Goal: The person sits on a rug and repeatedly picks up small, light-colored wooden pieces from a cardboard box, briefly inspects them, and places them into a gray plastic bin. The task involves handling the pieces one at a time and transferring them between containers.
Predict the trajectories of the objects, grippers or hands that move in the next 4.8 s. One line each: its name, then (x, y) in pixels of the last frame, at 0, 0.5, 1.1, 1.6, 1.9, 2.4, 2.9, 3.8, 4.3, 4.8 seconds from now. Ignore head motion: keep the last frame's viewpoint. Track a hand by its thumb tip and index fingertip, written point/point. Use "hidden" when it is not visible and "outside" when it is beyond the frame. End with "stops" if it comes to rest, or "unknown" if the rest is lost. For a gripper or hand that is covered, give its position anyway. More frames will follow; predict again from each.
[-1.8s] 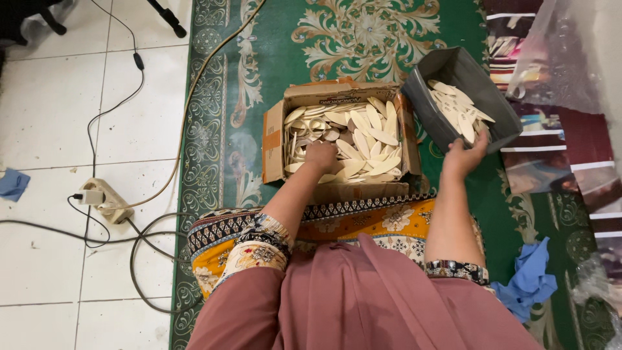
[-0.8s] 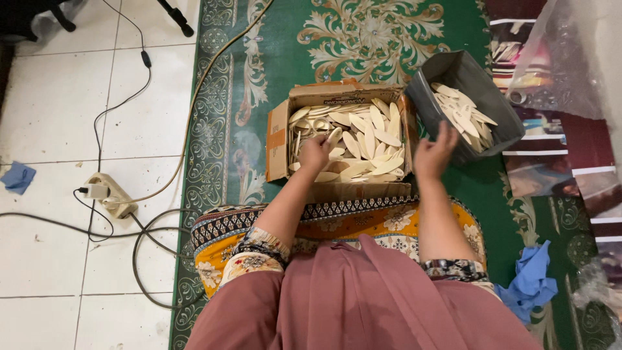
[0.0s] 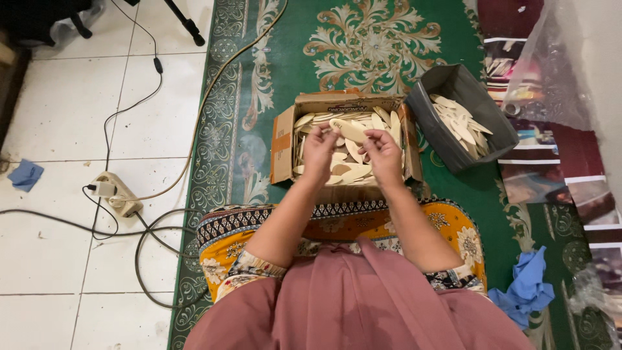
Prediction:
flat oval wooden piece: (350, 130) (354, 128) (352, 129) (358, 129) (387, 127) (473, 137) (465, 137) hidden hidden hidden
flat oval wooden piece: hidden hidden hidden hidden hidden hidden (333, 141) (363, 121) (358, 122) (355, 125)
left hand: (338, 131)/(335, 124) (337, 137)/(332, 121) (335, 137)/(331, 121) (338, 136)/(334, 120) (334, 154)/(338, 152) (329, 160)/(328, 159) (326, 146)/(327, 145) (339, 125)/(342, 116) (334, 125)/(336, 117) (332, 128)/(333, 120)
right hand: (367, 140)/(369, 132) (379, 126)/(377, 119) (376, 127)/(374, 119) (380, 128)/(379, 120) (407, 128)/(407, 121) (475, 152)/(483, 148) (446, 145)/(469, 137) (380, 122)/(380, 110) (376, 122)/(376, 110) (374, 125)/(372, 113)

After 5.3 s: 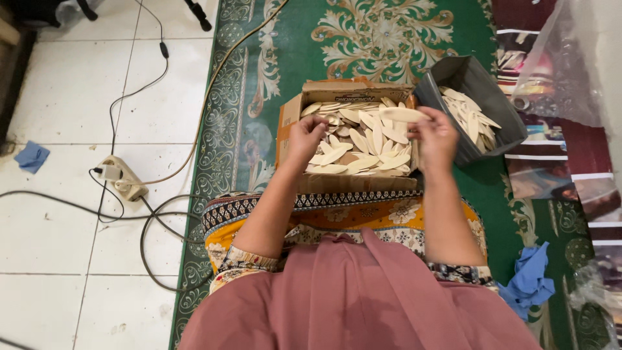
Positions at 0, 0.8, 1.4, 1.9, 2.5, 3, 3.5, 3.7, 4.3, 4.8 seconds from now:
flat oval wooden piece: (404, 115) (488, 140) (487, 139) hidden hidden hidden hidden hidden hidden hidden
flat oval wooden piece: hidden hidden (315, 110) (337, 141) (343, 136) (343, 138) (351, 129) (351, 129) (360, 126) (466, 126)
left hand: (324, 126)/(329, 120) (307, 123)/(308, 120) (308, 118)/(308, 111) (334, 153)/(334, 143) (345, 151)/(340, 145) (343, 141)/(335, 137) (338, 135)/(335, 119) (338, 135)/(335, 119) (343, 139)/(338, 122) (339, 163)/(338, 156)
right hand: (421, 121)/(424, 108) (489, 154)/(499, 148) (481, 145)/(497, 143) (374, 149)/(373, 139) (351, 154)/(349, 145) (360, 147)/(359, 137) (375, 131)/(372, 123) (376, 130)/(373, 121) (380, 131)/(381, 122) (469, 142)/(479, 134)

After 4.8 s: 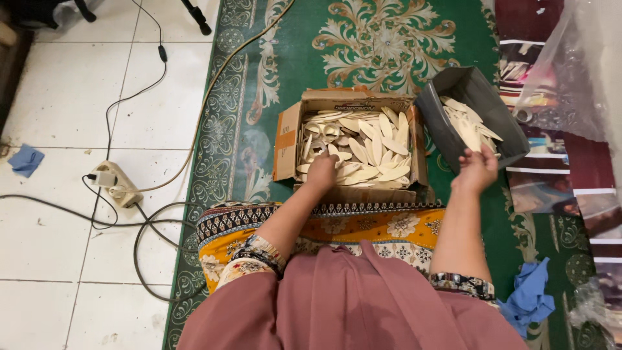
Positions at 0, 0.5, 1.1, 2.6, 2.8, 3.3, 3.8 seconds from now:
flat oval wooden piece: hidden (334, 160) (344, 152) (362, 131) (361, 133) (400, 125) (482, 143)
left hand: (339, 171)/(338, 163) (327, 164)/(331, 158) (339, 164)/(338, 148) (342, 137)/(340, 126) (343, 139)/(340, 128) (348, 154)/(348, 143) (353, 175)/(354, 167)
right hand: (473, 152)/(484, 145) (474, 152)/(494, 151) (384, 158)/(391, 146) (383, 134)/(384, 122) (383, 134)/(383, 124) (417, 132)/(423, 124) (481, 156)/(493, 150)

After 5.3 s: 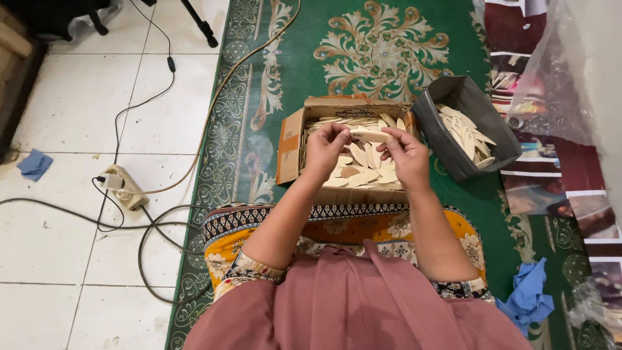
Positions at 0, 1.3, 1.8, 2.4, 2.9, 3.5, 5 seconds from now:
flat oval wooden piece: (369, 135) (369, 139) (392, 140) (469, 142) (473, 144) hidden hidden
flat oval wooden piece: hidden hidden hidden (346, 150) (347, 143) (365, 135) (447, 132)
left hand: (349, 132)/(349, 131) (343, 142)/(344, 143) (348, 173)/(345, 169) (338, 151)/(336, 145) (335, 146)/(331, 136) (351, 141)/(345, 130) (355, 163)/(356, 155)
right hand: (389, 140)/(385, 129) (393, 139)/(388, 130) (414, 142)/(410, 132) (476, 153)/(482, 146) (464, 152)/(490, 145) (385, 139)/(384, 126) (460, 145)/(467, 136)

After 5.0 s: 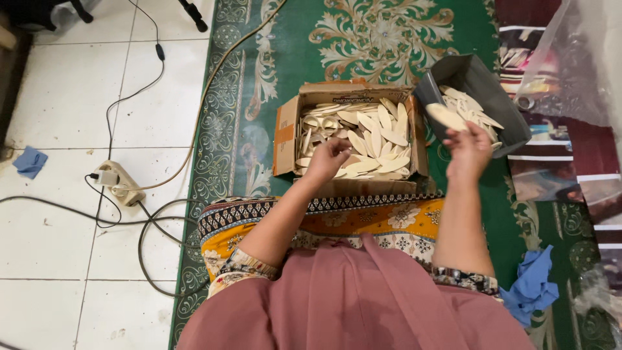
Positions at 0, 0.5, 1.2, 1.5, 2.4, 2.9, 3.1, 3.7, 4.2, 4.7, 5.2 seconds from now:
flat oval wooden piece: (447, 118) (480, 133) (481, 134) hidden hidden hidden hidden hidden hidden hidden hidden
flat oval wooden piece: hidden hidden (360, 152) (362, 140) (368, 142) (361, 145) (360, 138) (359, 134) (375, 127) (476, 129) (482, 126)
left hand: (350, 153)/(351, 144) (364, 174)/(366, 168) (364, 162)/(366, 150) (363, 146)/(362, 129) (357, 156)/(362, 142) (343, 140)/(345, 135) (340, 135)/(341, 131) (335, 133)/(339, 126) (340, 137)/(343, 128) (379, 173)/(384, 172) (387, 172)/(393, 172)
right hand: (461, 131)/(469, 121) (475, 143)/(490, 142) (432, 140)/(453, 120) (378, 145)/(381, 131) (370, 146)/(375, 125) (367, 146)/(368, 134) (376, 138)/(378, 130) (379, 133)/(378, 124) (395, 131)/(396, 121) (475, 141)/(487, 136) (468, 138)/(495, 129)

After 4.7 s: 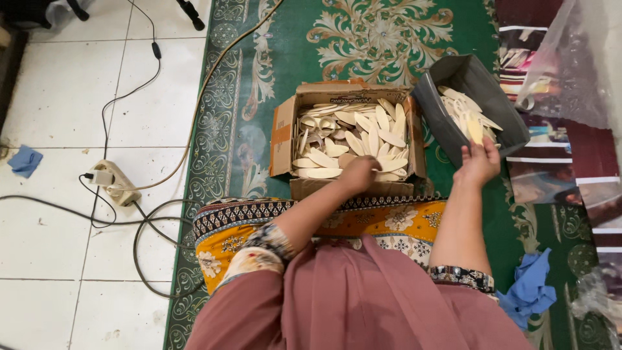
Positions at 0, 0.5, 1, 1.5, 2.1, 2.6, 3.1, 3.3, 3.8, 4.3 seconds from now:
flat oval wooden piece: hidden hidden (380, 157) (373, 139) (359, 142) (358, 139) (358, 136) (357, 136) (454, 113) (485, 131)
left hand: (377, 174)/(382, 173) (385, 173)/(391, 173) (369, 163)/(375, 156) (366, 149)/(362, 144) (343, 132)/(347, 129) (338, 136)/(338, 136) (335, 137)/(335, 138) (335, 137)/(335, 137) (321, 141)/(323, 142) (325, 128)/(325, 127)
right hand: (475, 142)/(486, 138) (467, 139)/(494, 131) (438, 141)/(456, 126) (371, 147)/(372, 140) (364, 152)/(363, 142) (373, 142)/(370, 132) (379, 137)/(378, 128) (379, 136)/(377, 127) (458, 133)/(468, 123) (488, 144)/(506, 139)

